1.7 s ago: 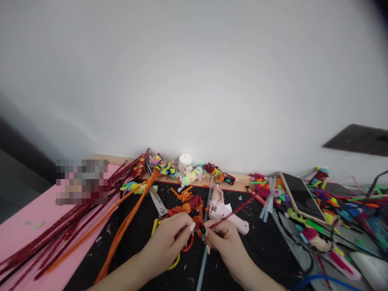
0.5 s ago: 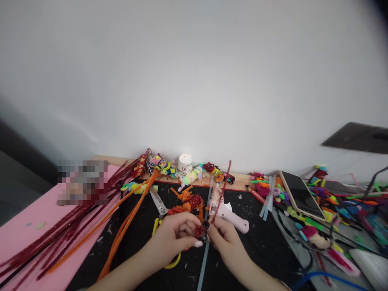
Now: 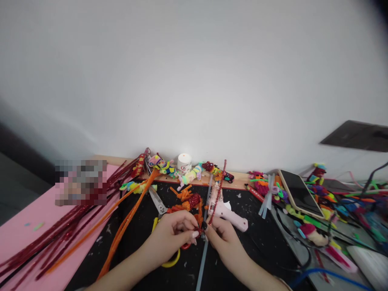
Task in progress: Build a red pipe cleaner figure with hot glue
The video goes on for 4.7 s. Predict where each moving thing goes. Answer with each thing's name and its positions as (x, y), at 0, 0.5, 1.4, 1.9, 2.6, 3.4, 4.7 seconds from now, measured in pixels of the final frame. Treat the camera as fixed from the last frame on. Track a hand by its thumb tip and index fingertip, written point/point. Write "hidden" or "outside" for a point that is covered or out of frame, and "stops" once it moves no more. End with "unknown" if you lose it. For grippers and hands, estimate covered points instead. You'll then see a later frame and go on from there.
red glitter pipe cleaner: (216, 203) (219, 202) (205, 197) (190, 180) (186, 175) (190, 177) (190, 177)
pale pink hot glue gun: (221, 209) (221, 209) (221, 209) (220, 208) (229, 206) (223, 216) (223, 216)
left hand: (199, 233)/(198, 229) (201, 232)/(195, 224) (200, 236)/(193, 240) (189, 212)/(183, 213) (184, 205)/(180, 207) (189, 212)/(184, 212) (189, 210)/(184, 210)
right hand: (203, 223)/(207, 239) (204, 223)/(207, 239) (207, 220)/(213, 239) (227, 216)/(224, 197) (222, 216)/(220, 210) (220, 223)/(217, 220) (219, 223)/(218, 228)

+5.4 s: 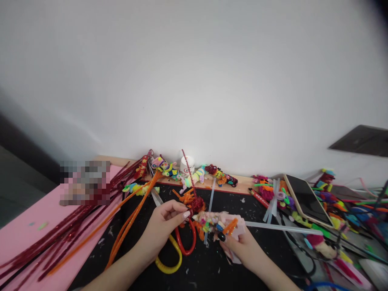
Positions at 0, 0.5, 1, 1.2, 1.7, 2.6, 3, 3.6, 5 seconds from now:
red glitter pipe cleaner: (192, 180) (192, 182) (195, 185) (195, 185) (194, 184) (194, 184) (192, 184) (190, 183) (254, 254)
pale pink hot glue gun: (225, 224) (228, 219) (227, 221) (227, 221) (227, 221) (227, 222) (224, 224) (233, 214) (225, 212)
left hand: (189, 213)/(186, 213) (189, 214)/(185, 214) (192, 218)/(188, 217) (193, 218)/(188, 217) (190, 215)/(187, 214) (190, 214)/(187, 213) (190, 214)/(186, 213) (187, 211)/(184, 211) (198, 233)/(193, 232)
right hand: (220, 232)/(220, 236) (223, 227)/(222, 231) (222, 229)/(217, 225) (222, 230)/(217, 227) (222, 230)/(216, 222) (221, 231)/(220, 232) (217, 237)/(220, 238) (229, 226)/(224, 218) (216, 240)/(218, 254)

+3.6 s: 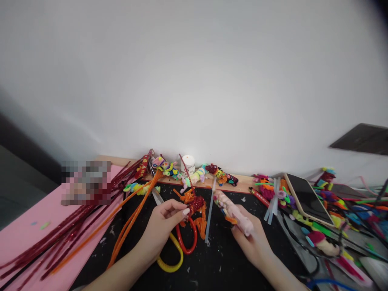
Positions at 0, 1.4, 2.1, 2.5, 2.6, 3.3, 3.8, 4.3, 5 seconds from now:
red glitter pipe cleaner: (190, 183) (256, 253) (252, 272) (254, 274) (254, 269) (253, 268) (251, 262) (248, 257) (250, 252)
pale pink hot glue gun: (234, 213) (226, 211) stops
left hand: (189, 210)/(186, 210) (200, 231)/(194, 231) (201, 231)/(196, 230) (203, 231)/(195, 223) (202, 230)/(193, 223) (204, 231)/(195, 224) (204, 229)/(195, 226) (206, 232)/(196, 231) (205, 234)/(196, 230)
right hand: (230, 225)/(225, 217) (217, 239)/(220, 253) (213, 247)/(211, 259) (213, 247)/(210, 259) (214, 244)/(212, 257) (213, 246)/(211, 259) (209, 246)/(209, 259) (207, 245)/(201, 251) (204, 241)/(200, 250)

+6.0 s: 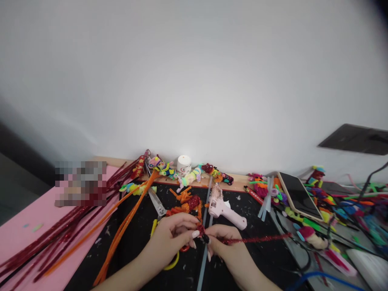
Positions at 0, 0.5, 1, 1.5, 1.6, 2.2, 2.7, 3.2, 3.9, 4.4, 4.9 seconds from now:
red glitter pipe cleaner: (242, 240) (244, 244) (245, 245) (245, 247) (245, 247) (246, 248) (241, 228) (239, 227) (242, 237) (244, 241) (246, 244)
left hand: (199, 232)/(198, 224) (198, 238)/(198, 219) (198, 241)/(200, 223) (196, 239)/(200, 229) (196, 239)/(200, 229) (194, 237)/(198, 228) (195, 238)/(198, 231) (196, 238)/(198, 234) (198, 232)/(195, 226) (201, 231)/(195, 225) (200, 232)/(194, 223)
right hand: (203, 235)/(199, 241) (201, 240)/(199, 246) (201, 242)/(199, 246) (202, 241)/(198, 249) (202, 242)/(199, 249) (202, 239)/(203, 246) (204, 233)/(207, 243) (203, 233)/(208, 242) (205, 235)/(206, 253) (205, 235)/(203, 251) (205, 237)/(202, 252)

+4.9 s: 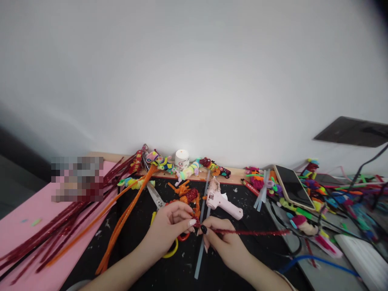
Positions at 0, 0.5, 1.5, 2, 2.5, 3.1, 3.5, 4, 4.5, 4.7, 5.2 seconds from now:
red glitter pipe cleaner: (241, 232) (240, 233) (242, 235) (242, 235) (241, 234) (245, 238) (243, 234) (241, 229) (238, 222) (237, 218) (224, 209)
left hand: (198, 222)/(192, 214) (199, 222)/(192, 214) (199, 222)/(192, 216) (198, 222)/(193, 216) (197, 221)/(194, 214) (197, 222)/(194, 215) (198, 225)/(195, 216) (197, 231)/(196, 222) (196, 229)/(196, 221) (196, 225)/(196, 222) (198, 225)/(197, 221)
right hand: (202, 227)/(200, 240) (202, 226)/(200, 240) (202, 226)/(200, 240) (202, 226)/(200, 239) (202, 225)/(202, 239) (202, 225)/(198, 236) (202, 224)/(198, 234) (200, 229)/(199, 239) (203, 224)/(203, 237) (204, 223)/(206, 238) (207, 218)/(211, 232)

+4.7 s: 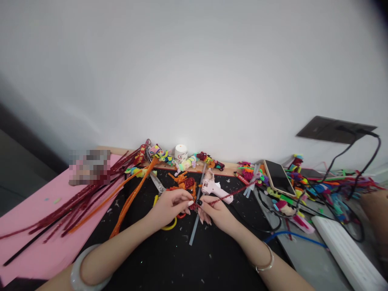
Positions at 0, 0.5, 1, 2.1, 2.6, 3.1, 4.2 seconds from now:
red glitter pipe cleaner: (226, 197) (216, 190) (215, 191) (185, 159) (182, 150) (183, 155) (191, 157)
left hand: (192, 203)/(192, 201) (193, 202)/(193, 200) (192, 197)/(195, 203) (188, 187)/(187, 184) (188, 175)/(187, 172) (189, 179)/(188, 178) (191, 182)/(186, 183)
right hand: (198, 201)/(200, 214) (201, 198)/(204, 209) (201, 200)/(206, 212) (211, 190)/(206, 182) (214, 195)/(207, 179) (216, 193)/(211, 184) (211, 190)/(209, 196)

